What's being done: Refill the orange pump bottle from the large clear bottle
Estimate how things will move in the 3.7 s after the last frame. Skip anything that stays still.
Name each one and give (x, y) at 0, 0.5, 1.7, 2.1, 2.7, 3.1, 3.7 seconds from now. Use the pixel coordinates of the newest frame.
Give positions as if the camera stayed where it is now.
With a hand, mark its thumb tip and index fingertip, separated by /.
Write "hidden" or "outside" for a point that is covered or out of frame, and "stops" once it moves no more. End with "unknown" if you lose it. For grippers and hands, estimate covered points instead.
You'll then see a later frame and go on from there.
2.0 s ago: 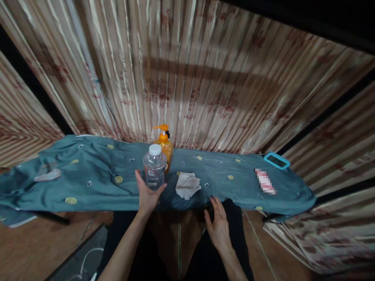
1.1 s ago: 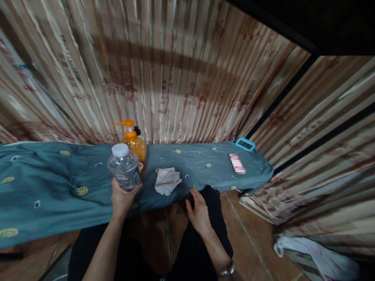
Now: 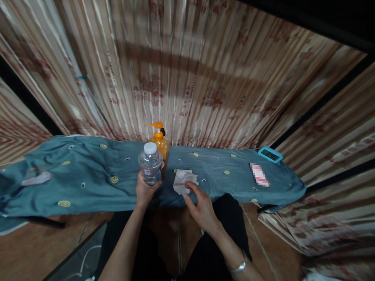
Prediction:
white bottle cap: (150, 148) (149, 148) (146, 148) (147, 142) hidden hidden (213, 177)
right hand: (185, 195)/(185, 184) (138, 153)/(155, 148) (145, 157)/(147, 145) (150, 149)/(147, 141) unknown

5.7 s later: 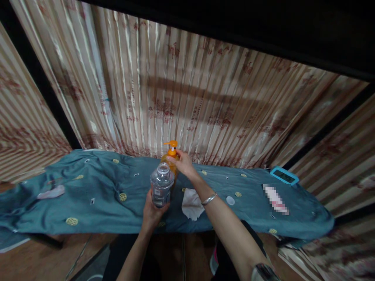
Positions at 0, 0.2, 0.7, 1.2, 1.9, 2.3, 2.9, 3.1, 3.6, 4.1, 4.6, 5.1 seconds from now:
orange translucent bottle: (171, 165) (180, 165) (217, 192) (243, 230) (249, 244) (235, 206) (214, 190) (214, 189) (212, 188) stops
orange pump head with tube: (173, 148) (190, 143) (235, 169) (277, 215) (298, 238) (260, 188) (220, 170) stops
white tissue: (192, 204) (192, 204) (192, 204) (197, 202) (207, 194) (199, 199) (187, 201) stops
left hand: (169, 202)/(155, 187) (168, 202)/(154, 186) (164, 218)/(148, 204) (190, 199)/(188, 187) (199, 198)/(194, 187) (188, 208)/(189, 194) (216, 211)/(198, 181) (219, 200)/(199, 176) (216, 199)/(201, 178) stops
right hand: (166, 156)/(169, 154) (181, 151)/(184, 149) (225, 178)/(227, 174) (259, 223)/(256, 213) (275, 248)/(274, 238) (243, 199)/(244, 189) (210, 177)/(214, 173) (209, 175)/(213, 176) (210, 178)/(218, 169) stops

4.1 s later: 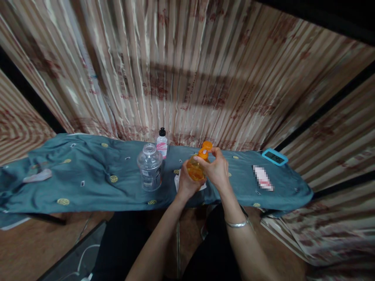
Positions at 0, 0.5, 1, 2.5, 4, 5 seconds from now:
orange pump head with tube: (205, 151) (205, 151) (205, 151) (205, 150) (260, 150) (224, 163)
right hand: (195, 157)/(207, 152) (197, 157)/(208, 154) (197, 157)/(206, 152) (194, 159)/(203, 148) (244, 156)/(248, 149) (224, 166)/(220, 158)

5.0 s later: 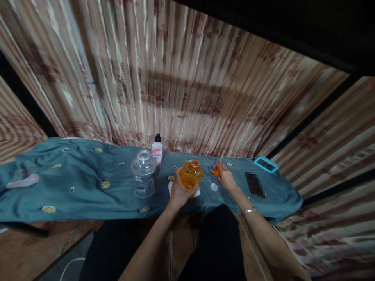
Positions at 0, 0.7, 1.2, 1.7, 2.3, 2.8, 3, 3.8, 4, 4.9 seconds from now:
large clear plastic bottle: (144, 174) (144, 174) (144, 174) (144, 174) (144, 174) (144, 174) (144, 174) (148, 180) (156, 195) (193, 206)
left hand: (196, 187)/(183, 168) (197, 188)/(183, 169) (199, 188)/(183, 167) (194, 195)/(180, 175) (189, 192)/(175, 174) (169, 211)/(155, 194) (149, 201)/(126, 189) (156, 195)/(144, 186) (166, 211)/(154, 198) (205, 243)/(195, 208)
right hand: (217, 173)/(214, 165) (214, 175)/(211, 168) (197, 186)/(199, 172) (187, 193)/(193, 182) (183, 190)/(190, 179) (187, 193)/(198, 178) (196, 191)/(205, 179) (172, 215)/(170, 215) (174, 214)/(172, 216) (212, 214)/(185, 229)

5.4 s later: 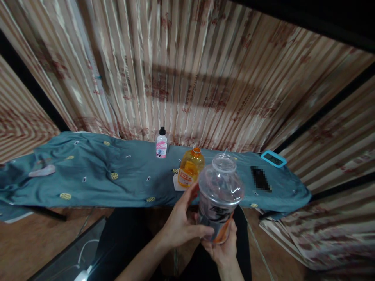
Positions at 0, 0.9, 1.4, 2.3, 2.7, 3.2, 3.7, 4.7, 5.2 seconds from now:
large clear plastic bottle: (219, 200) (223, 194) (220, 192) (231, 200) (233, 201) stops
orange translucent bottle: (191, 166) (194, 162) (194, 168) (198, 168) (200, 167) (196, 167) stops
left hand: (214, 230)/(202, 185) (199, 176)/(180, 154) (200, 184)/(182, 158) (200, 181)/(192, 160) (202, 181)/(194, 160) (200, 182)/(190, 159) stops
right hand: (229, 219)/(212, 213) (238, 215)/(222, 202) (236, 213)/(225, 202) (251, 221)/(239, 212) (257, 225)/(244, 214) (253, 233)/(244, 218) (251, 241)/(247, 221) (255, 241)/(250, 222) (255, 243)/(248, 229)

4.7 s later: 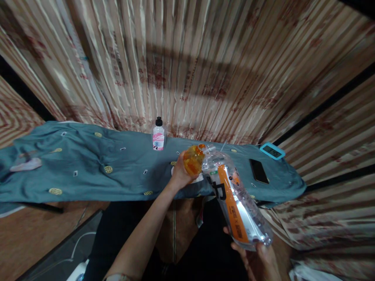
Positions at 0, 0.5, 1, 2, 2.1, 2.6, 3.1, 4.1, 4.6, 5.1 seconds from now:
left hand: (198, 175)/(188, 152) (198, 175)/(188, 152) (198, 174)/(189, 152) (198, 175)/(186, 147) (198, 176)/(187, 147) (200, 174)/(188, 149) (197, 159)/(191, 151) (203, 161)/(196, 146) stops
right hand: (258, 238)/(249, 215) (257, 240)/(248, 223) (256, 238)/(247, 216) (254, 236)/(245, 214) (254, 236)/(246, 214) (254, 235)/(246, 213) (254, 234)/(247, 212) (257, 234)/(249, 215) (258, 235)/(249, 216) (261, 244)/(250, 226)

